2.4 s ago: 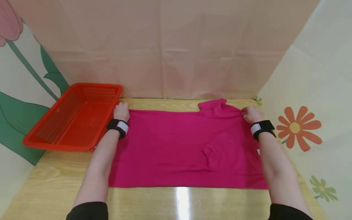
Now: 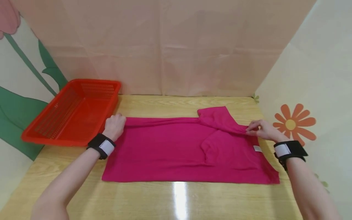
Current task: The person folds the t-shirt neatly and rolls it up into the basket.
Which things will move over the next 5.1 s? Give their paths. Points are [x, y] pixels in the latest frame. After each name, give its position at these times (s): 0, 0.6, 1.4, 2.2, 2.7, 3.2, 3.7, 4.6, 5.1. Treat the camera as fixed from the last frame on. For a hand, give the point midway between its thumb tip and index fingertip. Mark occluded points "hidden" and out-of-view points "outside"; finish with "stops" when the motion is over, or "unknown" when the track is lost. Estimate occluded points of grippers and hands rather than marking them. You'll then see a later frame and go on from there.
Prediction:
left hand: [130, 123] [139, 126] [148, 127] [148, 128] [149, 126] [148, 126] [154, 126] [205, 141] [207, 139]
right hand: [255, 133] [247, 122] [230, 110] [261, 132] [257, 134] [260, 119] [253, 122] [234, 164] [241, 165]

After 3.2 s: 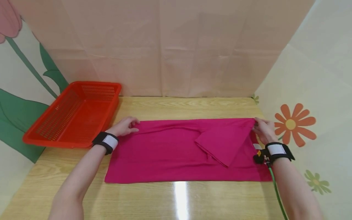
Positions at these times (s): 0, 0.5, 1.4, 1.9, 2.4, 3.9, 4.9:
left hand: [148, 127] [154, 127] [205, 141] [207, 140] [199, 140] [163, 128] [180, 130]
right hand: [260, 119] [253, 122] [235, 164] [241, 165] unknown

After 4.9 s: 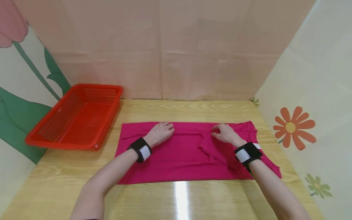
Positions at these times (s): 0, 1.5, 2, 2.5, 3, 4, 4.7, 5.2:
left hand: [180, 132] [141, 132] [134, 135] [133, 134] [161, 137] [173, 149] [172, 151] [177, 152]
right hand: [220, 132] [224, 135] [224, 136] [225, 136] [233, 133] [230, 139] [226, 135] [225, 135]

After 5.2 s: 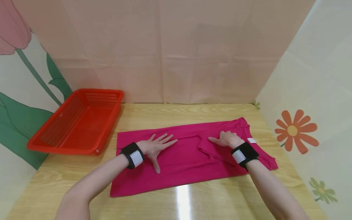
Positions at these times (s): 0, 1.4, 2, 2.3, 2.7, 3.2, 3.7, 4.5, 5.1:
magenta t-shirt: [187, 154] [181, 155] [181, 156] [180, 156] [180, 157] [180, 157] [181, 156] [185, 156] [185, 156]
right hand: [226, 139] [215, 130] [215, 128] [214, 128] [213, 127] [212, 127] [206, 123] [192, 119] [183, 119]

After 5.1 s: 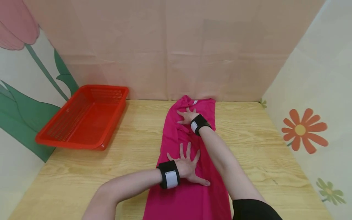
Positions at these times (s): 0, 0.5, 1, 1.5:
right hand: [187, 117] [185, 117] [199, 111] [204, 115]

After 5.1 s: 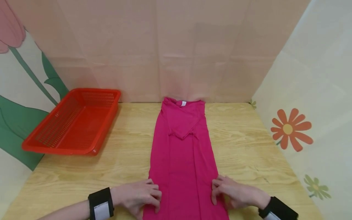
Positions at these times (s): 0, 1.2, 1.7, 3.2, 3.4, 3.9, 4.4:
left hand: [161, 219] outside [166, 219] [166, 209] [166, 213] [170, 204] [169, 202]
right hand: [229, 205] outside outside unknown

